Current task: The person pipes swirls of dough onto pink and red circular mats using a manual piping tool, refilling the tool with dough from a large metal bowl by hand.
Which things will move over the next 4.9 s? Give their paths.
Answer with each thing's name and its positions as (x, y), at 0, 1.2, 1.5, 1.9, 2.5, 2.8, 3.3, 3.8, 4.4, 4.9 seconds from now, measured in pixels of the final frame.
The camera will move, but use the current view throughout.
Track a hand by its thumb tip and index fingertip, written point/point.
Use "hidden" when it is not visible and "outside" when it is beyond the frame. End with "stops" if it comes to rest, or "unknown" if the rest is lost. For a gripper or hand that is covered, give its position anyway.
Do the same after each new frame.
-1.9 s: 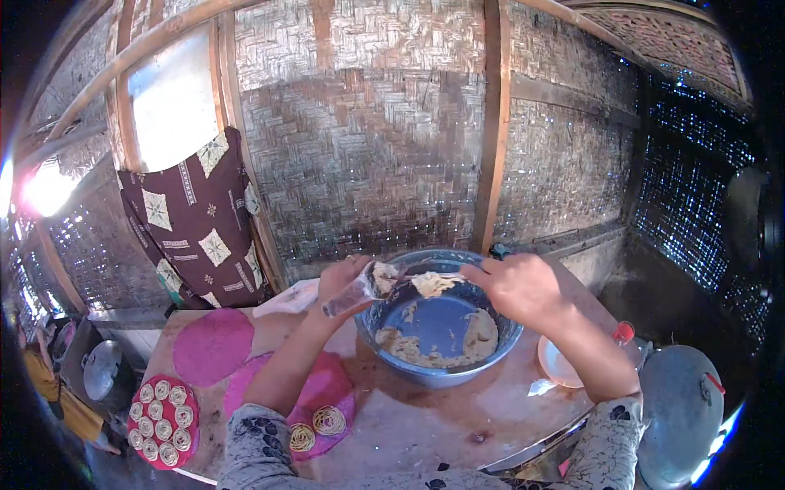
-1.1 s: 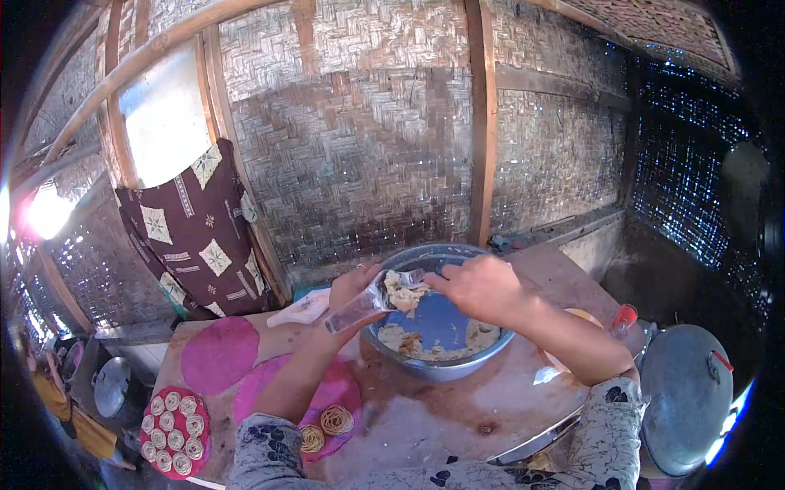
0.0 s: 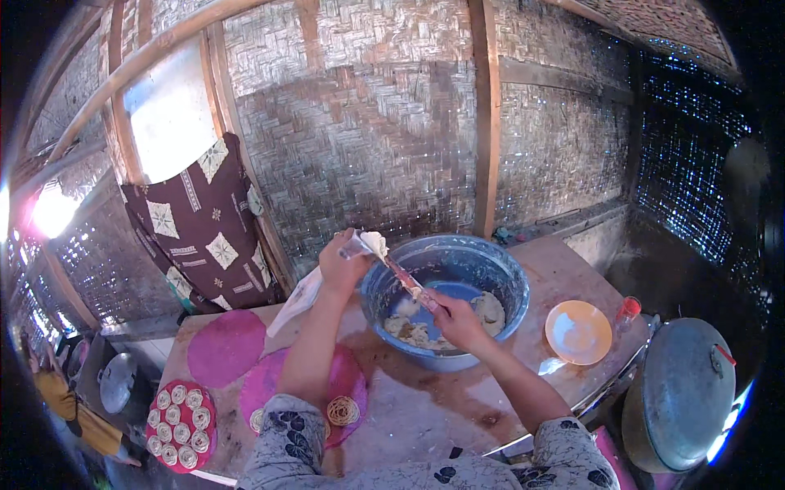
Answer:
metal dough press with brass barrel: (363, 245) (270, 391) (281, 405) (279, 413) (232, 372) (237, 375) (229, 376) (246, 376) (249, 371) hidden
wooden T-shaped plunger: (298, 303) (232, 340) (155, 363) (172, 374) (171, 343) (179, 349) (169, 348) (187, 351) (199, 353) (164, 356)
flat dough spatula: (402, 277) (456, 340) stops
left hand: (364, 251)/(359, 241) (276, 400)/(277, 385) (301, 418)/(302, 406) (295, 419)/(294, 406) (177, 349)/(191, 336) (185, 367)/(195, 358) (175, 367)/(186, 360) (191, 365)/(200, 361) (177, 374)/(183, 374) (129, 375)/(137, 377)
right hand: (434, 305)/(428, 293) (303, 347)/(308, 333) (242, 382)/(245, 350) (251, 392)/(260, 380) (244, 342)/(269, 372) (237, 357)/(263, 373) (233, 357)/(264, 369) (247, 341)/(267, 366) (259, 375)/(262, 385) (272, 383)/(270, 378)

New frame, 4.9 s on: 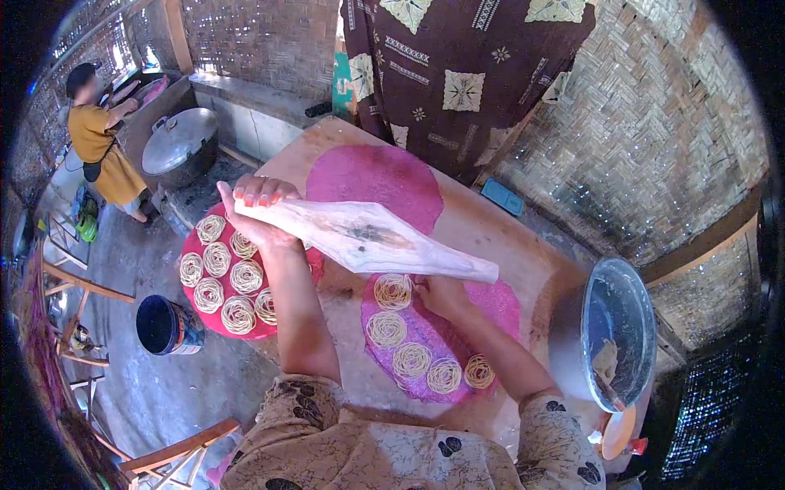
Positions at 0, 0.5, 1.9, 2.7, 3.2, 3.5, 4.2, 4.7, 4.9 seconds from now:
metal dough press with brass barrel: hidden hidden (445, 250) (429, 238) (438, 295) (437, 295) (454, 300) (453, 286) (444, 271)
wooden T-shaped plunger: (368, 236) (386, 246) (456, 230) (417, 211) (448, 276) (446, 274) (464, 279) (452, 263) (437, 247)
left hand: (217, 185)/(235, 201) (239, 176)/(265, 193) (363, 174)/(383, 183) (316, 159)/(331, 171) (361, 208)/(383, 221) (358, 201)/(377, 216) (384, 205)/(396, 224) (368, 213)/(375, 227) (341, 200)/(352, 214)
right hand: (419, 284)/(417, 273) (432, 297)/(426, 282) (488, 240)/(493, 266) (426, 253)/(416, 248) (487, 279)/(480, 318) (487, 283)/(483, 318) (503, 292)/(505, 314) (476, 281)/(445, 291) (445, 290)/(431, 288)

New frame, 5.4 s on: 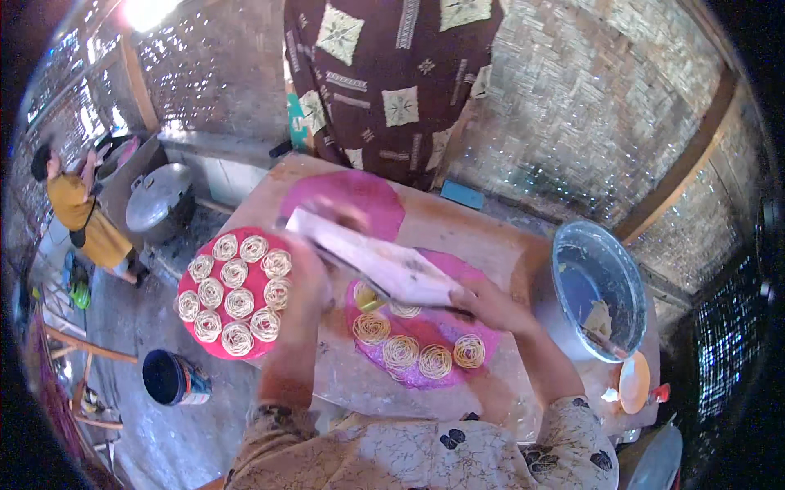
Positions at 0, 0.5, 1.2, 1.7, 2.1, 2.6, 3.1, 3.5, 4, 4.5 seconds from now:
metal dough press with brass barrel: (374, 288) (468, 408) (527, 352) (616, 292) (561, 284) (549, 288) (558, 271) (598, 228) (613, 254) (603, 257)
wooden T-shaped plunger: (392, 267) (473, 398) (651, 375) (611, 279) (589, 364) stops
flat dough spatula: (604, 342) (604, 342) (604, 342) (604, 342) (573, 318) (560, 308) (605, 323) (679, 281) (682, 296) (682, 294)
left hand: (284, 217)/(334, 218) (503, 393)/(499, 400) (537, 349)/(528, 333) (616, 317)/(613, 290) (566, 294)/(561, 288) (556, 299)/(552, 296) (565, 291)/(558, 283) (608, 243)/(604, 229) (616, 270)/(618, 246) (611, 260)/(611, 237)
right hand: (448, 300)/(440, 298) (490, 333)/(470, 342) (652, 284)/(656, 274) (636, 282)/(610, 286) (581, 328)/(578, 324) (563, 316)/(560, 311) (614, 331)/(606, 322) (657, 309)/(663, 286) (665, 297)/(662, 278) (673, 299)/(668, 281)

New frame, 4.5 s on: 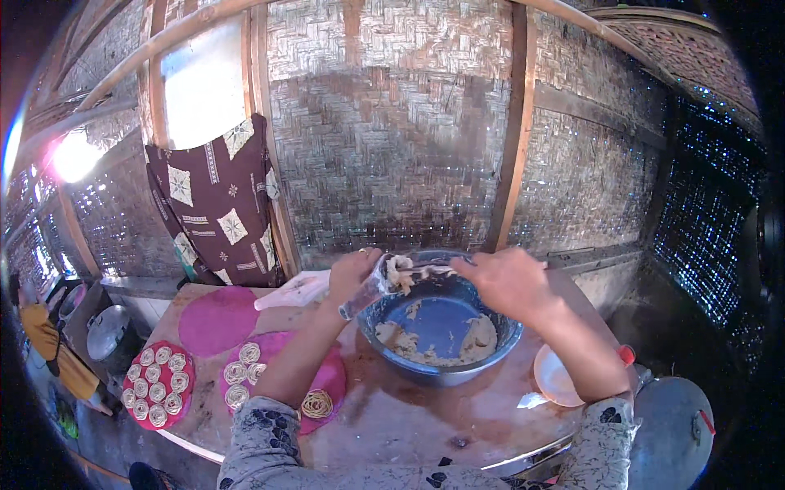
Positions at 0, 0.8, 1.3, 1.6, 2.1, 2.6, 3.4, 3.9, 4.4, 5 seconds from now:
metal dough press with brass barrel: (380, 279) (386, 284) (373, 267) (364, 262) (318, 261) (252, 326) (238, 392) (280, 407) (246, 373) (265, 364)
wooden T-shaped plunger: (298, 290) (298, 290) (298, 290) (298, 290) (314, 350) (335, 411) (252, 348) (229, 364) (241, 335) (261, 341)
flat dough spatula: (435, 268) (423, 288) (390, 250) (401, 274) (424, 349) stops
left hand: (391, 278)/(381, 258) (397, 282)/(388, 259) (383, 274)/(375, 259) (373, 274)/(359, 252) (331, 257)/(325, 248) (274, 328)/(274, 324) (248, 408)/(253, 392) (297, 429)/(299, 410) (177, 282)/(225, 263) (216, 322)/(230, 316)
right hand: (482, 277)/(460, 263) (462, 303)/(442, 286) (417, 308)/(413, 281) (429, 312)/(422, 296) (437, 340)/(434, 339) (358, 374)/(312, 400) (264, 366)/(276, 333) (264, 404)/(268, 358) (321, 348)/(296, 397) (287, 348)/(308, 374)

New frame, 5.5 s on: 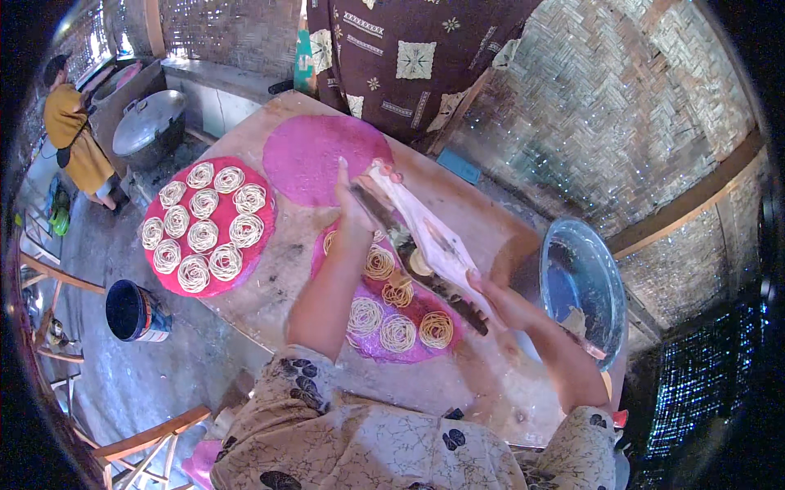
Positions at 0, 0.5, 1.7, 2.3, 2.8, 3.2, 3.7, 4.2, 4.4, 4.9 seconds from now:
metal dough press with brass barrel: (412, 263) (411, 266) (449, 271) (462, 266) (461, 270) (447, 268) (393, 290) (236, 343) (239, 356) (232, 354)
wooden T-shaped plunger: (435, 243) (431, 245) (476, 257) (482, 249) (481, 254) (464, 255) (426, 246) (304, 359) (308, 367) (303, 368)
left hand: (338, 159)/(376, 167) (337, 164)/(374, 170) (390, 163)/(430, 178) (394, 174)/(426, 185) (402, 173)/(430, 183) (389, 170)/(412, 178) (316, 134)/(345, 160) (139, 294)/(250, 358) (142, 320)/(256, 370) (140, 322)/(253, 373)
right hand: (467, 271)/(452, 287) (466, 278)/(460, 298) (506, 283)/(478, 304) (514, 277)/(500, 309) (512, 279)/(506, 314) (499, 251)/(464, 248) (430, 287)/(432, 273) (473, 279)/(473, 279) (451, 296)/(448, 287) (449, 298)/(439, 288)

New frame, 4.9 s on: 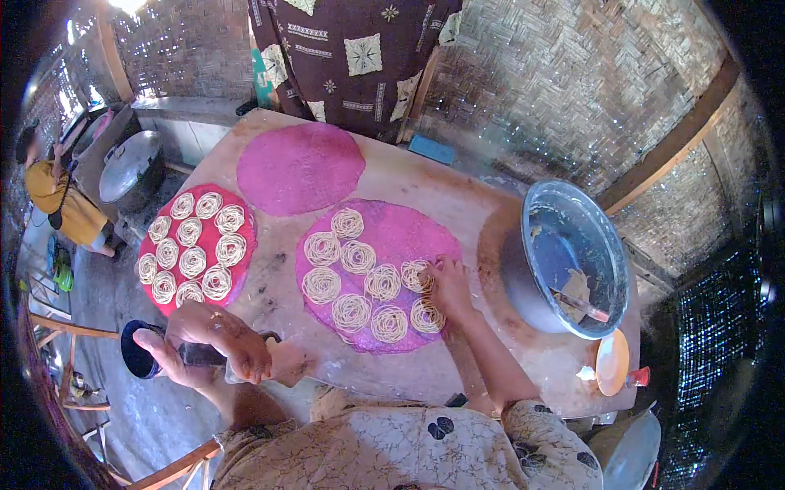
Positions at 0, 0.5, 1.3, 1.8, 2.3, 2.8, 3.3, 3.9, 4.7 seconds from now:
metal dough press with brass barrel: (208, 355) (284, 312) (389, 222) (393, 224) (385, 219) (381, 225) (382, 195) (383, 192) (377, 182)
wooden T-shaped plunger: (277, 364) (317, 308) (398, 204) (403, 207) (393, 200) (392, 208) (397, 176) (392, 176) (393, 169)
left hand: (128, 334)/(232, 372) (161, 191)/(230, 244) (311, 159)/(338, 161) (309, 154)/(337, 157) (307, 149)/(329, 154) (299, 160)/(314, 168) (301, 116)/(329, 126) (305, 146)/(328, 148) (312, 128)/(331, 132)
right hand: (439, 282)/(427, 273) (432, 275)/(418, 273) (433, 214)/(436, 239) (441, 210)/(452, 242) (428, 210)/(437, 242) (409, 221)/(385, 226) (441, 188)/(423, 217) (422, 171)/(441, 210) (421, 174)/(433, 196)

